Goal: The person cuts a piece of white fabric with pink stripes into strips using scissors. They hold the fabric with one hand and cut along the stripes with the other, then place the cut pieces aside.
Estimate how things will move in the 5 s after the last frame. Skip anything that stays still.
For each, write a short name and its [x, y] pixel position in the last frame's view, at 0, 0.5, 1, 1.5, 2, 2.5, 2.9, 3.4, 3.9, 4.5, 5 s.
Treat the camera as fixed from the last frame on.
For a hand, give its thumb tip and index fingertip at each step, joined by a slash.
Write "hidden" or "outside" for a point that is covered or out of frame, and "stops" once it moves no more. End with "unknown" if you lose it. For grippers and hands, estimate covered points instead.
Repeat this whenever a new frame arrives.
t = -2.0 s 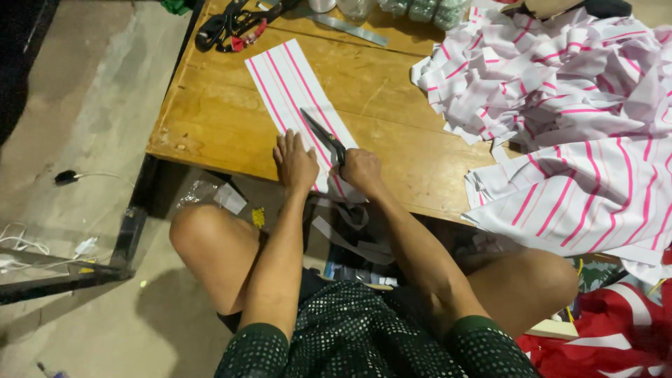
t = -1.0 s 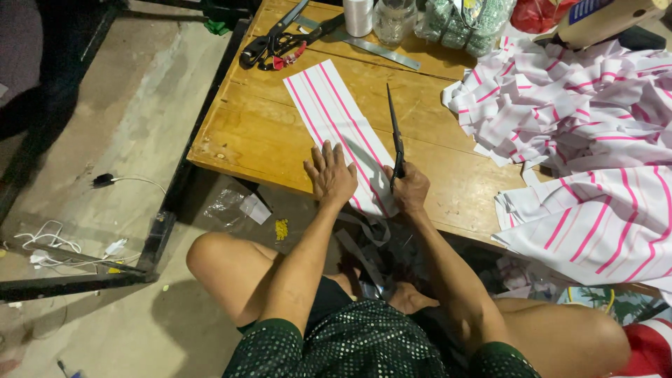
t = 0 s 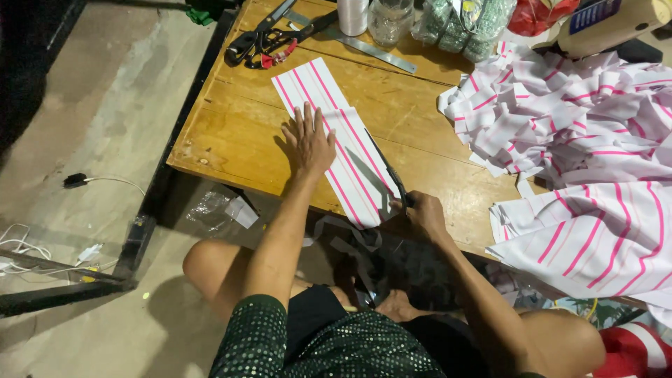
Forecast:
large black scissors: [393, 173] [386, 180] [411, 226] [427, 263] [416, 244] [417, 248] [415, 247] [408, 235] [403, 224] [397, 215] [392, 205]
left hand: [331, 130]/[318, 110] [337, 113]/[320, 91] [391, 219]/[385, 212] [387, 215]/[384, 214] [388, 218]/[384, 217] [388, 218]/[383, 217] [384, 209]/[355, 174] [383, 211]/[356, 174] [384, 214]/[356, 175] stops
right hand: [394, 204]/[404, 201] [398, 217]/[406, 207] [415, 259]/[428, 267] [431, 295]/[451, 302] [411, 277]/[424, 292] [415, 283]/[430, 294] [412, 281]/[428, 294] [406, 269]/[419, 283] [401, 254]/[413, 265] [399, 244]/[408, 256] [387, 228]/[397, 240]

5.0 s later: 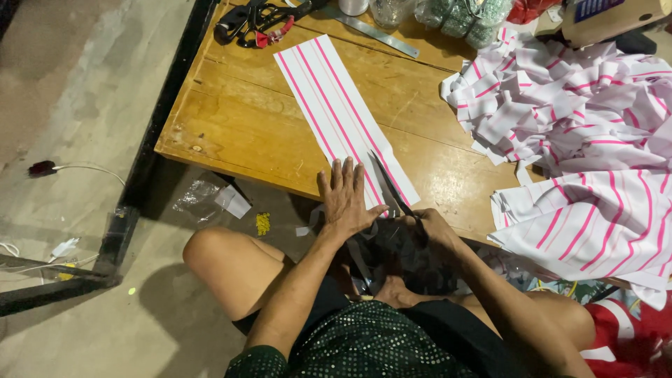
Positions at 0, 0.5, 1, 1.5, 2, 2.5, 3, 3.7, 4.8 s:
large black scissors: [398, 195] [392, 187] [389, 181] [387, 180] [384, 177] [379, 166] [372, 156] [368, 146] [361, 129]
left hand: [389, 208]/[359, 164] [387, 210]/[360, 166] [384, 210]/[360, 167] [372, 216]/[363, 170] [366, 172]/[349, 144] [361, 167]/[336, 130] [360, 169]/[336, 130] [357, 170]/[336, 131] [352, 172]/[337, 133]
right hand: [394, 219]/[403, 231] [388, 210]/[399, 224] [385, 203]/[396, 217] [383, 201]/[394, 214] [382, 199]/[393, 211] [373, 186]/[383, 198] [369, 172]/[380, 187] [364, 158]/[374, 173] [356, 143]/[366, 154]

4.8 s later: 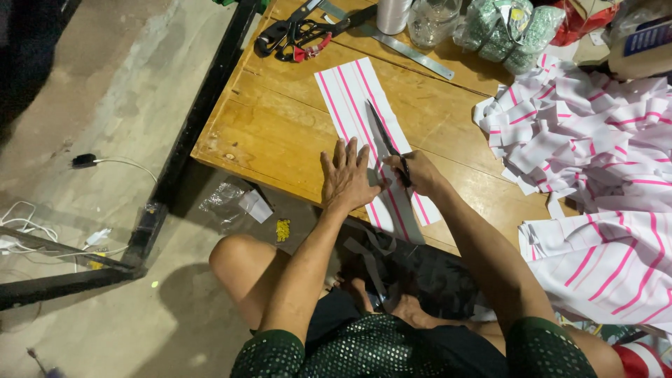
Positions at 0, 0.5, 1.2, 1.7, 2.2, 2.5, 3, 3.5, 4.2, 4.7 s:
large black scissors: [390, 145] [438, 160] [444, 204] [444, 240] [430, 232] [417, 206] [410, 198] [405, 189] [402, 177] [400, 168]
white fabric piece with pink stripes: [371, 145] [374, 149] [397, 191] [396, 197] [394, 203] [391, 202] [391, 201] [390, 201] [387, 200] [385, 198]
left hand: [378, 188]/[366, 147] [388, 187]/[367, 149] [399, 210]/[393, 176] [393, 197]/[372, 152] [394, 204]/[372, 158] stops
right hand: [384, 159]/[392, 170] [413, 191]/[425, 190] [447, 245]/[459, 235] [437, 276]/[449, 275] [420, 252]/[433, 267] [407, 226]/[421, 239] [403, 216]/[412, 229] [399, 205]/[410, 218] [398, 194]/[406, 208] [393, 182]/[402, 195]

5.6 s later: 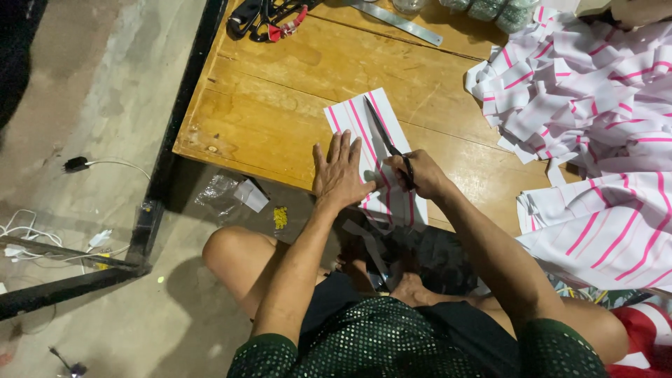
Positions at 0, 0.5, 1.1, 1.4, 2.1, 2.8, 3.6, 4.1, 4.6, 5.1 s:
large black scissors: [390, 144] [388, 139] [388, 134] [374, 158] [352, 155] [354, 160] [339, 155] [353, 167] [396, 121] [396, 173]
white fabric piece with pink stripes: [378, 176] [378, 175] [375, 176] [367, 179] [366, 173] [366, 173] [366, 173] [366, 173] [378, 147] [363, 121]
narrow white strip with one pink stripe: hidden hidden [403, 145] [403, 145] [394, 155] [420, 137] [445, 147] [539, 140] hidden hidden
left hand: [373, 185]/[358, 139] [375, 185]/[358, 139] [372, 179]/[356, 137] [368, 179]/[355, 152] [404, 174]/[407, 165] [416, 106]/[409, 103] [475, 119]/[474, 112] [383, 111]/[390, 103] [369, 165]/[368, 149] [354, 134]/[344, 113]
right hand: [385, 159]/[395, 172] [383, 156]/[392, 168] [385, 163]/[394, 173] [380, 188]/[379, 190] [361, 176]/[366, 180] [366, 169]/[368, 177] [371, 166]/[376, 172] [359, 168]/[362, 170] [397, 152]/[399, 146] [391, 208]/[400, 203]

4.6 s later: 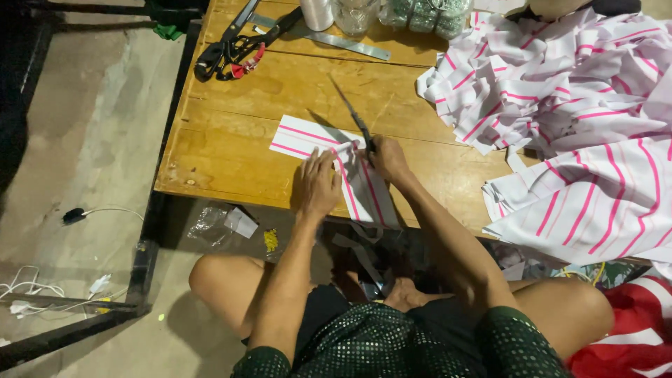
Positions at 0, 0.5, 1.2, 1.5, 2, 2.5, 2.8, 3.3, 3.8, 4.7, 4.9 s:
large black scissors: [363, 128] [369, 176] [385, 158] [396, 151] [430, 218] [428, 223] [423, 218] [422, 218] [424, 223] [395, 203] [391, 202]
white fabric piece with pink stripes: [341, 152] [323, 131] [300, 135] [304, 138] [303, 139] [306, 141] [305, 141] [303, 143] [302, 144] stops
left hand: [339, 171]/[336, 157] [323, 145]/[311, 127] [283, 128]/[263, 112] [349, 179]/[346, 164] [378, 199]/[376, 199] [381, 202]/[379, 205] [382, 204]/[379, 206] [382, 205]/[379, 207] [381, 206]/[377, 210] stops
right hand: [368, 157]/[370, 152] [368, 210]/[377, 204] [379, 177]/[386, 173] [384, 181]/[394, 175] [445, 252]/[464, 254] [437, 245]/[452, 254] [433, 241]/[449, 246] [434, 241]/[450, 248] [434, 251]/[449, 256] [402, 229]/[421, 235] [395, 227]/[413, 234]

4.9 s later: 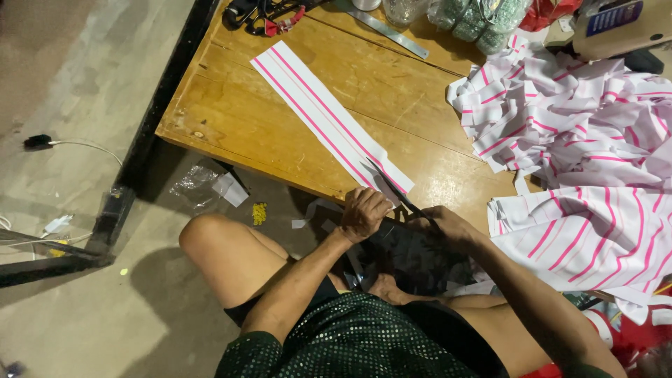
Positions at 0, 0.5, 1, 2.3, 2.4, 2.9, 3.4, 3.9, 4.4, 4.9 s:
large black scissors: [404, 200] [400, 201] [397, 196] [390, 191] [389, 192] [385, 185] [376, 174] [366, 160] [360, 152] [376, 165]
white fabric piece with pink stripes: [332, 126] [334, 127] [335, 129] [334, 130] [334, 130] [336, 130] [334, 133] [333, 133] [333, 134] [348, 148]
left hand: [394, 207]/[389, 207] [376, 193]/[343, 156] [377, 195]/[343, 156] [379, 201]/[347, 160] [379, 202]/[347, 161] [380, 205]/[349, 162] [369, 207]/[350, 164] [372, 210]/[351, 164] [375, 207]/[351, 163] [396, 221]/[377, 181]
right hand: [404, 225]/[418, 235] [411, 231]/[424, 238] [396, 224]/[409, 233] [394, 217]/[406, 228] [393, 217]/[408, 230] [393, 208]/[402, 217] [370, 198]/[387, 206] [370, 185]/[385, 193] [363, 174]/[375, 182] [383, 189]/[399, 199]

